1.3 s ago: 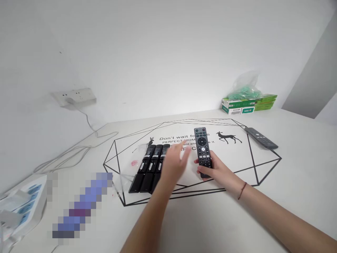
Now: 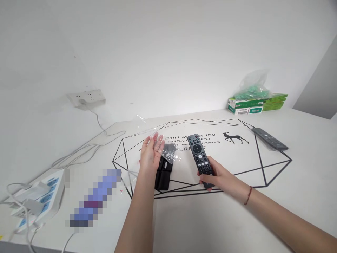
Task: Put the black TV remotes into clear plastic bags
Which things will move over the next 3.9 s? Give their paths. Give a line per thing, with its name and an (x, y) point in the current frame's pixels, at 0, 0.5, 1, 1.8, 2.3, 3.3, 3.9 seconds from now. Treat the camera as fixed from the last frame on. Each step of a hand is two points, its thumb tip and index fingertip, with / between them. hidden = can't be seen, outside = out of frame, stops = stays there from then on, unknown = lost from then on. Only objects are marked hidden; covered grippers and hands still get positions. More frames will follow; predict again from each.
black TV remote: (201, 160) (195, 168) (193, 168) (186, 153) (192, 143) (191, 145) (189, 150)
clear plastic bag: (156, 140) (147, 139) (154, 138) (184, 149) (194, 146) (193, 147) (190, 153)
left hand: (153, 138)/(150, 139) (148, 139)/(145, 140) (156, 138)/(155, 139) (181, 141)/(186, 140) (200, 148)/(201, 148) (192, 146)/(193, 146) (197, 149)/(200, 149)
right hand: (201, 177)/(200, 168) (204, 186)/(198, 174) (201, 187)/(195, 176) (200, 171)/(199, 156) (204, 160)/(204, 156) (208, 161)/(199, 159) (204, 174)/(198, 177)

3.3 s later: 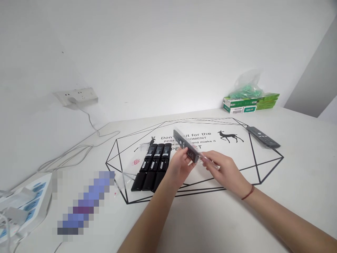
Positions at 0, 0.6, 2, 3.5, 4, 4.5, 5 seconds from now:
black TV remote: (186, 145) (184, 151) (202, 155) (223, 138) (248, 137) (250, 135) (250, 138)
clear plastic bag: (188, 148) (185, 154) (202, 157) (223, 138) (248, 137) (250, 135) (250, 138)
left hand: (187, 146)/(189, 146) (192, 150)/(195, 149) (204, 183)/(211, 152) (222, 139)/(223, 135) (257, 146)/(250, 135) (259, 146)/(255, 138) (214, 165)/(218, 163)
right hand: (204, 161)/(195, 159) (199, 176)/(193, 178) (201, 162)/(211, 158) (199, 173)/(194, 164) (184, 182)/(191, 180) (186, 183)/(193, 182) (199, 178)/(197, 181)

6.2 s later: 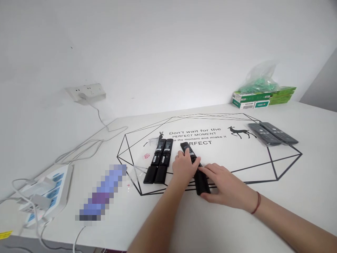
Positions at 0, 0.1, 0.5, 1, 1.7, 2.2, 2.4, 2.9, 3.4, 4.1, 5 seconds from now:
black TV remote: (190, 155) (191, 156) (189, 156) (186, 149) (196, 149) (195, 151) (196, 151) (201, 150) (208, 151) (208, 153) (205, 159)
black battery cover: (202, 183) (203, 183) (210, 171) (214, 160) (208, 161) (203, 163) (203, 163) (207, 162) hidden hidden hidden
clear plastic bag: hidden hidden hidden hidden hidden hidden hidden (149, 156) (149, 156) (143, 155) (153, 131)
left hand: (197, 158)/(187, 150) (195, 159)/(187, 148) (193, 158)/(187, 156) (183, 142)/(191, 146) (187, 144)/(206, 148) (188, 145)/(203, 147) (189, 145)/(204, 148) (199, 146)/(203, 145) (195, 144)/(197, 143) (143, 156)/(141, 156) (156, 135)/(157, 135)
right hand: (204, 194)/(198, 175) (210, 192)/(197, 175) (213, 176)/(208, 170) (214, 164)/(211, 161) (207, 168)/(204, 157) (207, 171)/(200, 158) (207, 171)/(200, 158) (208, 170)/(203, 159) (206, 165)/(205, 158) (206, 164)/(206, 159) (209, 171)/(207, 168)

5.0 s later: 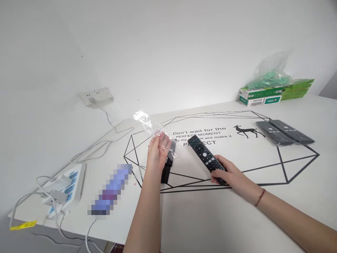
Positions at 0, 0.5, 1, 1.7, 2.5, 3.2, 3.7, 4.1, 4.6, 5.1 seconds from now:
black TV remote: (207, 159) (201, 166) (202, 165) (200, 163) (194, 156) (199, 138) (202, 136) (201, 137) (196, 139) (218, 157)
clear plastic bag: (155, 132) (155, 137) (163, 137) (164, 137) (190, 151) (203, 144) (206, 142) (206, 143) (199, 142) (218, 161)
left hand: (158, 136)/(159, 135) (155, 139)/(155, 134) (167, 138)/(168, 138) (165, 138)/(164, 139) (183, 140)/(190, 138) (208, 148)/(211, 148) (213, 152)/(213, 152) (207, 145)/(212, 153) (201, 144)/(202, 150) unknown
right hand: (212, 172)/(210, 168) (212, 184)/(204, 174) (211, 182)/(205, 172) (213, 179)/(203, 170) (208, 175)/(204, 158) (213, 160)/(212, 151) (216, 159)/(210, 147) (218, 160)/(207, 150) (230, 155)/(216, 145) (233, 162)/(224, 159)

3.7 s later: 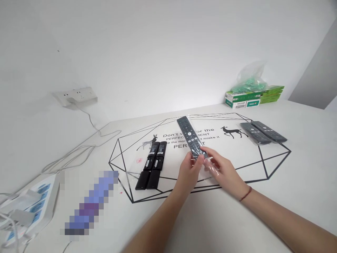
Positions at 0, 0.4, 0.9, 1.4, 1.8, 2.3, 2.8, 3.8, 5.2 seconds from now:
black TV remote: (192, 139) (190, 141) (185, 142) (207, 161) (222, 198) (212, 192) (212, 192) (209, 186) (195, 151)
clear plastic bag: (195, 145) (195, 146) (188, 146) (206, 164) (220, 191) (213, 187) (213, 191) (210, 186) (195, 151)
left hand: (202, 155)/(202, 155) (196, 148)/(201, 155) (190, 147)/(192, 153) unknown
right hand: (205, 161)/(199, 150) (207, 163)/(196, 153) (218, 157)/(205, 148) (221, 165)/(212, 163) (217, 156)/(212, 157) (211, 155)/(207, 155) (212, 159)/(210, 160) (204, 165)/(208, 159) (215, 160)/(207, 153)

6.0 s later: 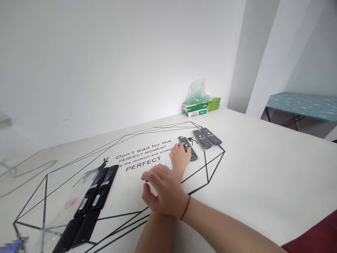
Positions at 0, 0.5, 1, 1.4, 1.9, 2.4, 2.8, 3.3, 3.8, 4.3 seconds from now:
black TV remote: (188, 148) (194, 143) stops
black TV remote: (105, 187) (105, 187) (105, 187) (105, 187) (105, 188) (135, 183) (140, 180) (140, 181) (146, 178) (148, 173)
black battery cover: (87, 227) (87, 227) (87, 227) (87, 227) (92, 231) (130, 225) (150, 206) (159, 195) (164, 194) (164, 190)
clear plastic bag: (188, 148) (194, 143) stops
left hand: (189, 148)/(187, 144) (193, 141)/(191, 138) (149, 172)/(153, 168) (93, 170)/(102, 165) (89, 174)/(97, 169) (133, 181)/(131, 175) (140, 177)/(133, 173) (141, 180)/(136, 176) (147, 177)/(146, 173) (140, 165)/(150, 168)
right hand: (149, 185)/(143, 183) (149, 183)/(145, 185) (155, 185)/(152, 187) (137, 210)/(135, 209) outside/(86, 226) (123, 247)/(122, 225) (144, 219)/(145, 209) (160, 201)/(157, 195) (164, 200)/(162, 195) (160, 195)/(163, 192)

